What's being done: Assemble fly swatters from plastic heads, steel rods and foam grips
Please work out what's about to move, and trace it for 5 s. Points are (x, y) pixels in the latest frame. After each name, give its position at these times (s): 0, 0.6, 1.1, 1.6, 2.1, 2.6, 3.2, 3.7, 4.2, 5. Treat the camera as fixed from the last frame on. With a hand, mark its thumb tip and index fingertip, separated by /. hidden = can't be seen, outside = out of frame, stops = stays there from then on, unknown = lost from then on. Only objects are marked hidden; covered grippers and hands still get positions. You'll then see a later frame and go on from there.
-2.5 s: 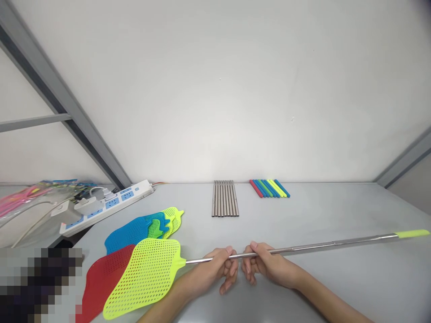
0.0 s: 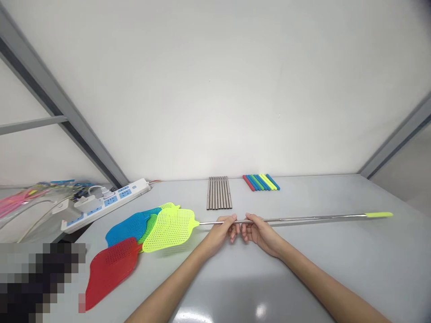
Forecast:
neon yellow fly swatter with telescopic steel rod and yellow grip: (269, 221) (269, 220) (265, 217) (265, 219) (263, 217) (270, 221) (276, 222) stops
left hand: (236, 215)/(239, 233) (234, 215)/(237, 232) (232, 213)/(237, 232) (233, 212)/(239, 231) (233, 212)/(239, 232) (215, 204)/(226, 224) (232, 219)/(241, 241) (233, 220)/(242, 244) (234, 220)/(242, 245) (234, 217)/(243, 241)
right hand: (249, 213)/(246, 231) (247, 214)/(244, 229) (245, 212)/(242, 229) (245, 213)/(243, 228) (245, 212)/(242, 229) (248, 213)/(245, 224) (251, 214)/(242, 238) (250, 215)/(247, 241) stops

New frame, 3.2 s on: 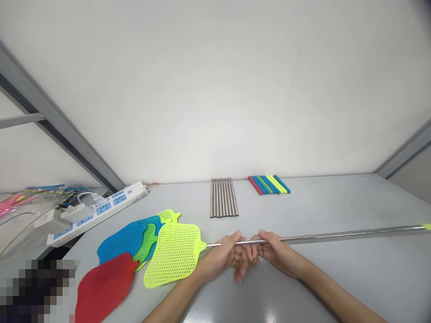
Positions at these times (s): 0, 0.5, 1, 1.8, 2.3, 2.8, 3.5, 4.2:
neon yellow fly swatter with telescopic steel rod and yellow grip: (294, 239) (295, 240) (296, 241) (298, 241) (307, 234) (306, 240) (310, 238) (311, 243)
left hand: (241, 232)/(252, 260) (242, 234)/(254, 266) (244, 235)/(254, 266) (243, 231)/(255, 260) (221, 220)/(238, 244) (204, 226)/(224, 240) (217, 224)/(237, 242) (221, 228)/(240, 249)
right hand: (263, 226)/(254, 258) (262, 229)/(260, 261) (262, 228)/(260, 263) (258, 230)/(258, 260) (266, 225)/(272, 251) (263, 228)/(268, 257) (267, 226)/(273, 256) (266, 227)/(267, 260)

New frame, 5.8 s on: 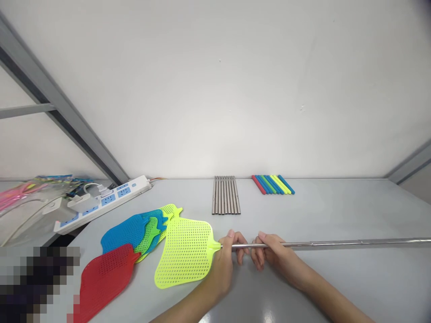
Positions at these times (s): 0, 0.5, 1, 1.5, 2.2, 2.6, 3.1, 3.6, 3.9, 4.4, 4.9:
neon yellow fly swatter with telescopic steel rod and yellow grip: (317, 244) (317, 239) (328, 229) (327, 224) (337, 220) (338, 220) (341, 221) (341, 221) (340, 223) (341, 225) (345, 227)
right hand: (264, 229)/(264, 263) (269, 223)/(269, 249) (284, 207)/(284, 230) (282, 209)/(283, 230) (287, 208)/(282, 226) (285, 208)/(281, 226) (283, 209)/(279, 227) (281, 210)/(274, 227) (279, 211)/(273, 228) (277, 213)/(270, 231) (276, 213)/(268, 232)

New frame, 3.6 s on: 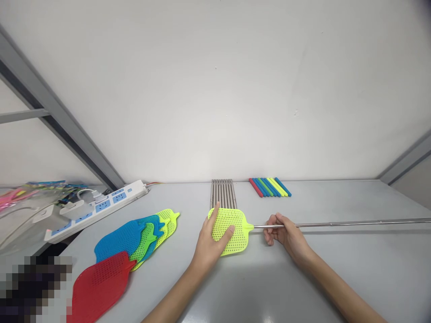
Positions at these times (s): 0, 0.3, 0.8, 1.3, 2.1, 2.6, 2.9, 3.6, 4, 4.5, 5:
neon yellow fly swatter with telescopic steel rod and yellow grip: (335, 223) (335, 225) (336, 227) (340, 229) (338, 229) (336, 227) (337, 226) (337, 224) (340, 227) (342, 231) (340, 241)
left hand: (231, 227)/(221, 205) (230, 226)/(221, 204) (231, 228)/(226, 207) (231, 228)/(215, 203) (232, 229)/(219, 203) (230, 227)/(227, 207) (233, 229)/(232, 212) (238, 236)/(233, 212) unknown
right hand: (278, 213)/(272, 231) (276, 214)/(270, 232) (274, 216)/(267, 234) (273, 216)/(266, 236) (273, 216)/(264, 232) (272, 216)/(264, 233) (273, 215)/(264, 233) (271, 217)/(264, 239) (268, 218)/(262, 239) (268, 219)/(260, 242) (265, 222)/(257, 244)

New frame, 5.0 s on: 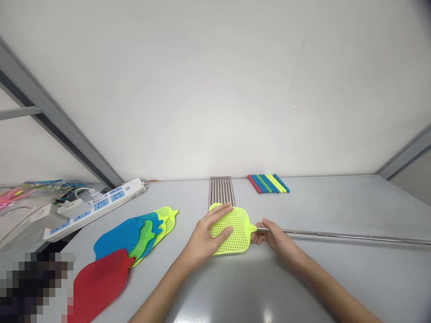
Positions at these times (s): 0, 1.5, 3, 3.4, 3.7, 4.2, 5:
neon yellow fly swatter with telescopic steel rod and yellow grip: (337, 236) (334, 223) (335, 223) (317, 209) (316, 208) (317, 214) (319, 215)
left hand: (231, 227)/(234, 208) (225, 222)/(229, 209) (225, 220)/(230, 212) (221, 216)/(223, 208) (223, 218)/(226, 212) (226, 224)/(229, 215) (226, 225)/(229, 219)
right hand: (262, 218)/(255, 240) (269, 213)/(279, 237) (271, 212)/(276, 235) (299, 197)/(301, 213) (305, 198)/(310, 213) (304, 205)/(308, 218) (304, 205)/(306, 220)

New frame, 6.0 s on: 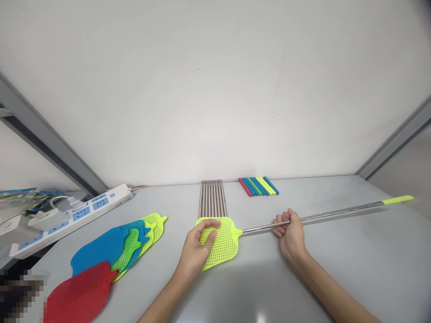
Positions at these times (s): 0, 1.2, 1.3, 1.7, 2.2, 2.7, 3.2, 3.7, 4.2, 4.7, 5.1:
neon yellow fly swatter with telescopic steel rod and yellow grip: (305, 219) (307, 219) (307, 218) (306, 217) (304, 218) (292, 226) (281, 227) (279, 220) (283, 222) (284, 230) (284, 232)
left hand: (217, 231)/(221, 226) (216, 230)/(220, 223) (216, 230)/(220, 224) (215, 228)/(218, 224) (212, 222)/(213, 214) (219, 232)/(211, 205) (221, 237)/(225, 240) (225, 247)/(215, 261) (227, 255)/(223, 268) (233, 262)/(230, 275) (232, 259)/(227, 273)
right hand: (288, 210)/(290, 225) (281, 212)/(284, 226) (279, 212)/(284, 227) (275, 212)/(280, 229) (275, 210)/(279, 227) (259, 218)/(266, 235) (257, 221)/(266, 240) (271, 208)/(278, 226) (284, 203)/(293, 216) (288, 208)/(294, 224) (288, 211)/(294, 227)

